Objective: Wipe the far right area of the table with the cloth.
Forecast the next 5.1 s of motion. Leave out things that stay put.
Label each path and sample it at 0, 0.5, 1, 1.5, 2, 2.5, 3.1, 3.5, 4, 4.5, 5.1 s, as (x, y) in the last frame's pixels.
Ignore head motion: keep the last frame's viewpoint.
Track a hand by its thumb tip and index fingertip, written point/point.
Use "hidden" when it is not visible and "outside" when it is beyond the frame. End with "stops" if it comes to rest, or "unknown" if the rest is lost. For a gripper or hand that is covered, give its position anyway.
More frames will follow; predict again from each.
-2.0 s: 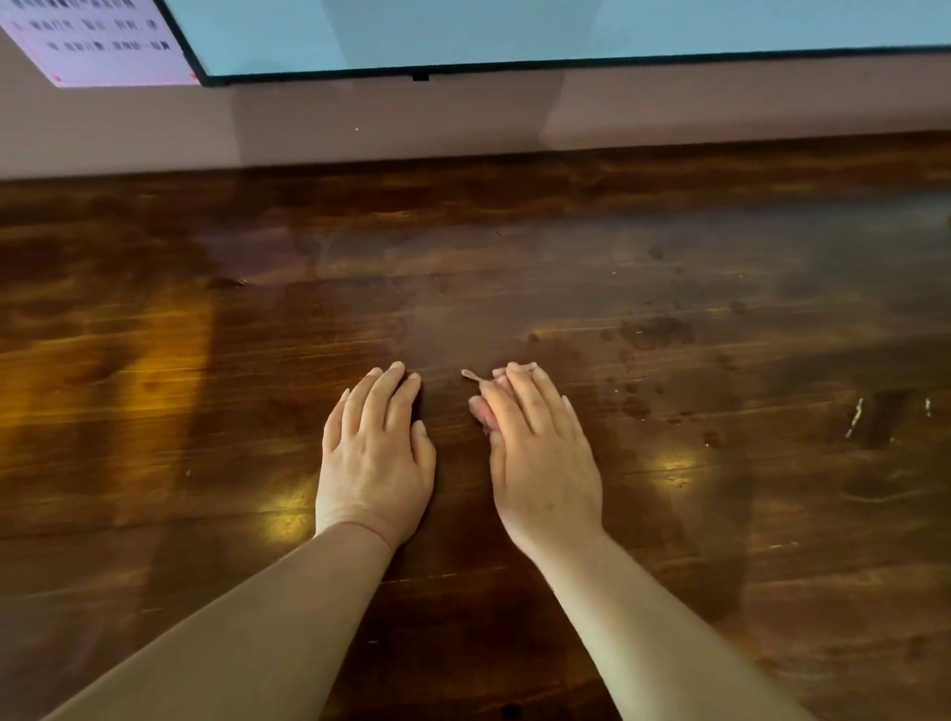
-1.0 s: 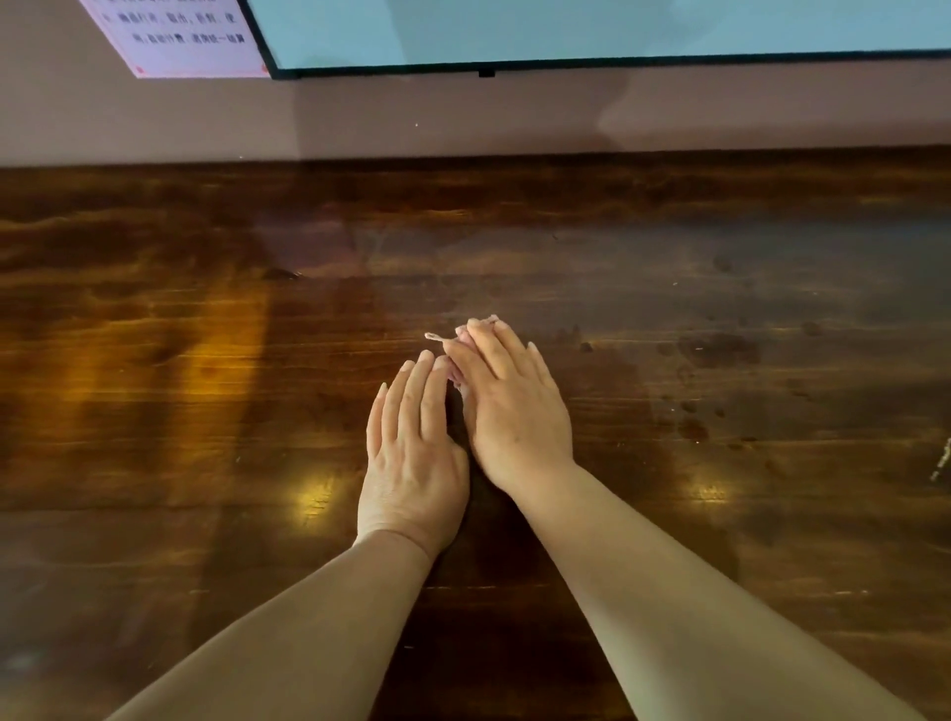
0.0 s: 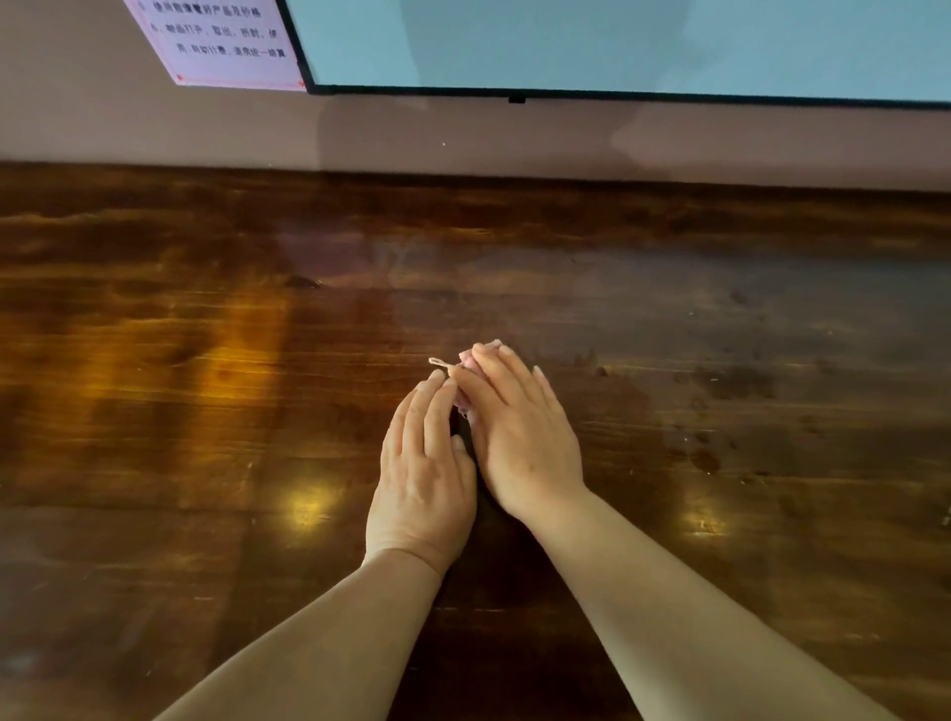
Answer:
pink cloth: (473, 378) (479, 341) (485, 302) (467, 298) (461, 294) (481, 268) (489, 244) (507, 217) (518, 222) (559, 217) (594, 209)
left hand: (446, 443)/(446, 388) (463, 445)/(450, 386) (422, 299)/(413, 267) (424, 302)/(418, 270) (425, 294)/(418, 263) (428, 302)/(423, 272) stops
right hand: (468, 401)/(457, 364) (465, 346)/(462, 321) (481, 311)/(475, 284) (464, 315)/(449, 287) (456, 310)/(444, 285) (480, 281)/(469, 250) (489, 264)/(481, 218) (506, 244)/(498, 197) (513, 251)/(508, 202) (562, 240)/(559, 194) (586, 234)/(587, 192)

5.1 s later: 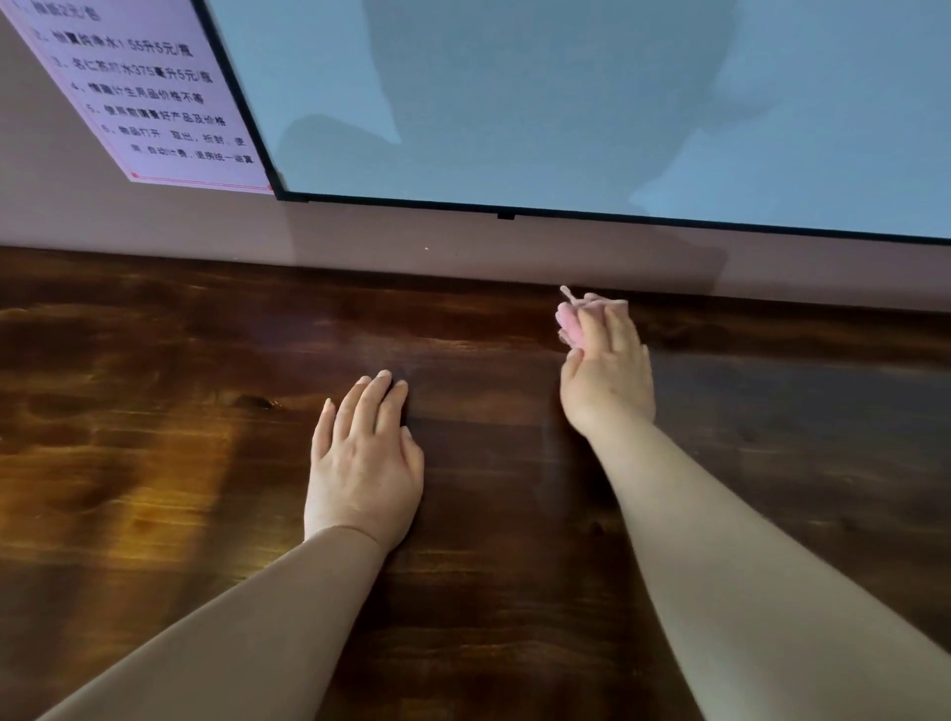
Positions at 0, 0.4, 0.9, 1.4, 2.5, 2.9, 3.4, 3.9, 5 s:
pink cloth: (587, 324) (608, 326) (612, 348) (603, 364) (529, 427) (525, 454) (583, 446) (635, 427) (631, 541)
left hand: (400, 431)/(394, 387) (399, 430)/(393, 385) (401, 432)/(395, 387) (399, 430)/(395, 385) (400, 427)/(394, 384) (400, 427)/(394, 384) (400, 425)/(394, 382) (399, 426)/(394, 381) (508, 539)/(497, 471)
right hand: (579, 350)/(580, 304) (600, 353)/(601, 308) (611, 377)/(607, 326) (608, 394)/(608, 340) (521, 473)/(528, 403) (524, 508)/(521, 437) (581, 485)/(594, 420) (622, 460)/(645, 402) (620, 601)/(633, 521)

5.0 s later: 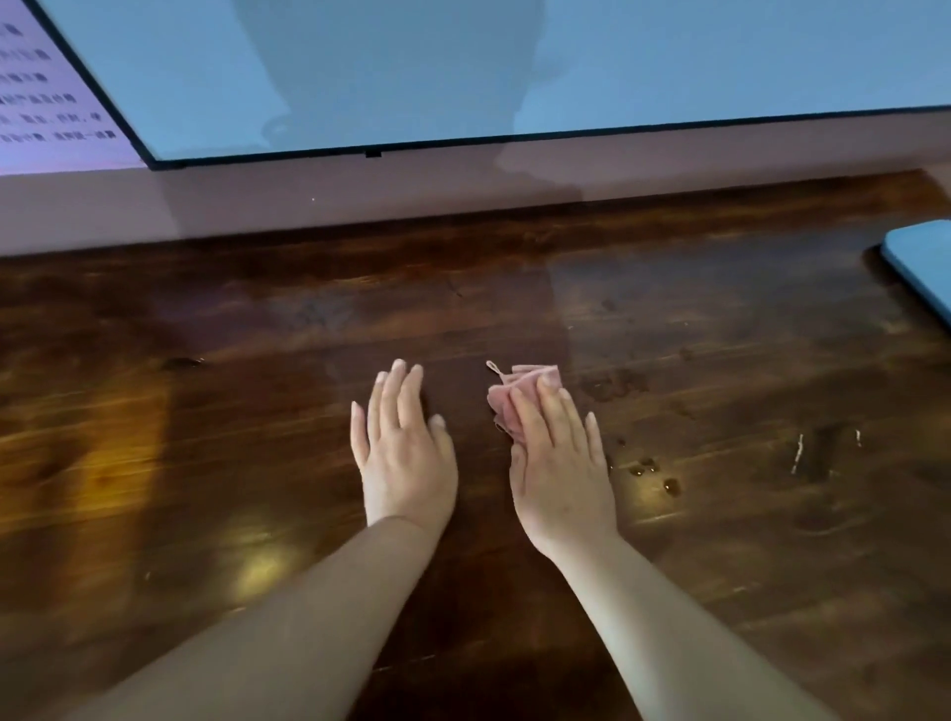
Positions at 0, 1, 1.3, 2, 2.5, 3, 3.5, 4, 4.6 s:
pink cloth: (523, 398) (557, 405) (565, 458) (595, 428) (615, 480) (625, 487) (648, 475) (669, 452) (671, 523)
left hand: (428, 420)/(408, 370) (473, 437)/(459, 397) (471, 436)/(457, 397) (472, 437)/(458, 397) (474, 435)/(457, 395) (475, 435)/(457, 395) (474, 435)/(458, 396) (474, 435)/(458, 396) (482, 432)/(456, 387)
right hand: (522, 444)/(522, 383) (562, 443)/(558, 384) (566, 512)/(566, 443) (592, 472)/(600, 406) (606, 530)/(621, 461) (620, 537)/(630, 470) (637, 514)/(659, 451) (658, 490)/(681, 430) (656, 572)/(686, 501)

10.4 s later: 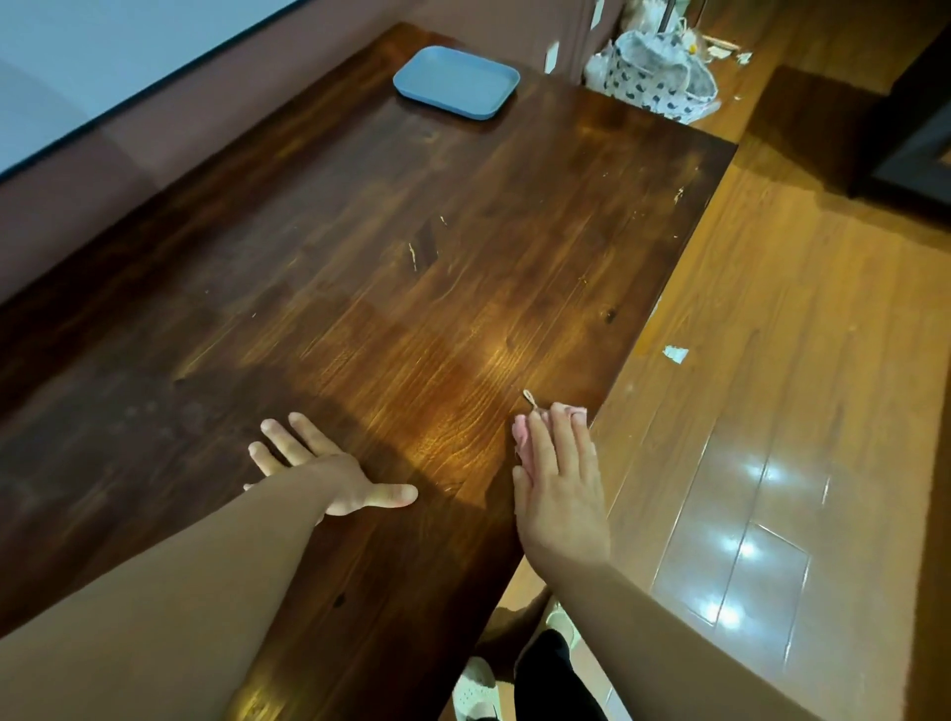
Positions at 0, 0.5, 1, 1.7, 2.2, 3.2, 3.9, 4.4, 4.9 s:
pink cloth: hidden hidden (461, 354) (429, 373) (397, 331) (295, 303) (215, 294) (186, 279) (177, 266)

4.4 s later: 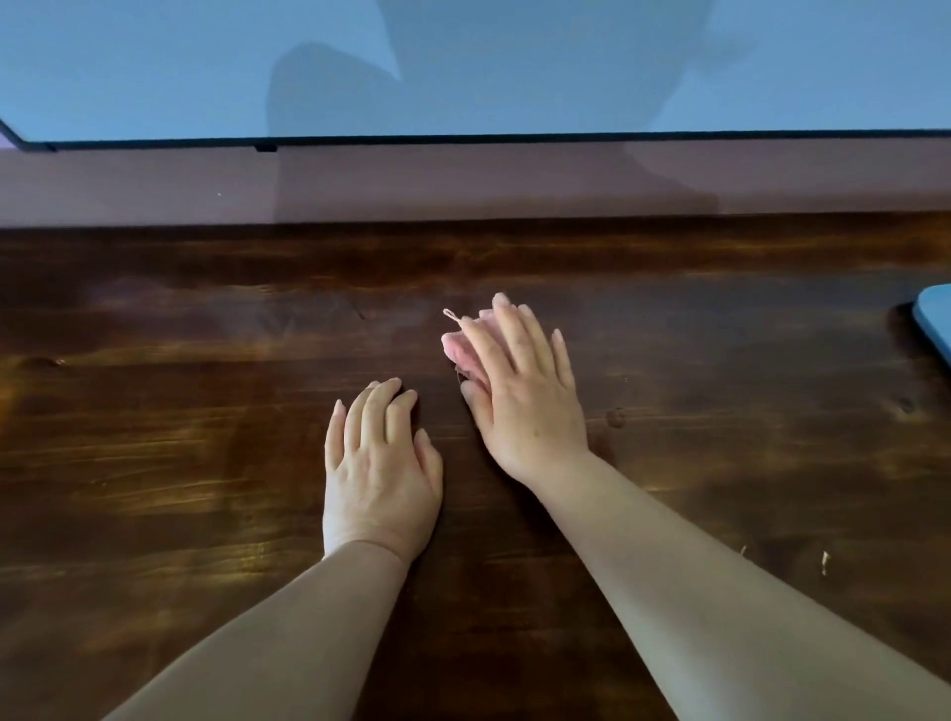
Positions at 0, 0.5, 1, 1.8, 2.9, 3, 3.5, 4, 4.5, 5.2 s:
pink cloth: (478, 343) (484, 322) (500, 273) (541, 246) (587, 266) (616, 262) (631, 272) (582, 308) (560, 359) (643, 366)
right hand: (472, 384)/(466, 322) (481, 364)/(465, 307) (492, 305)/(483, 254) (540, 272)/(532, 229) (578, 297)/(571, 249) (613, 287)/(610, 241) (621, 301)/(623, 255) (558, 341)/(563, 286) (545, 400)/(549, 336) (637, 403)/(642, 341)

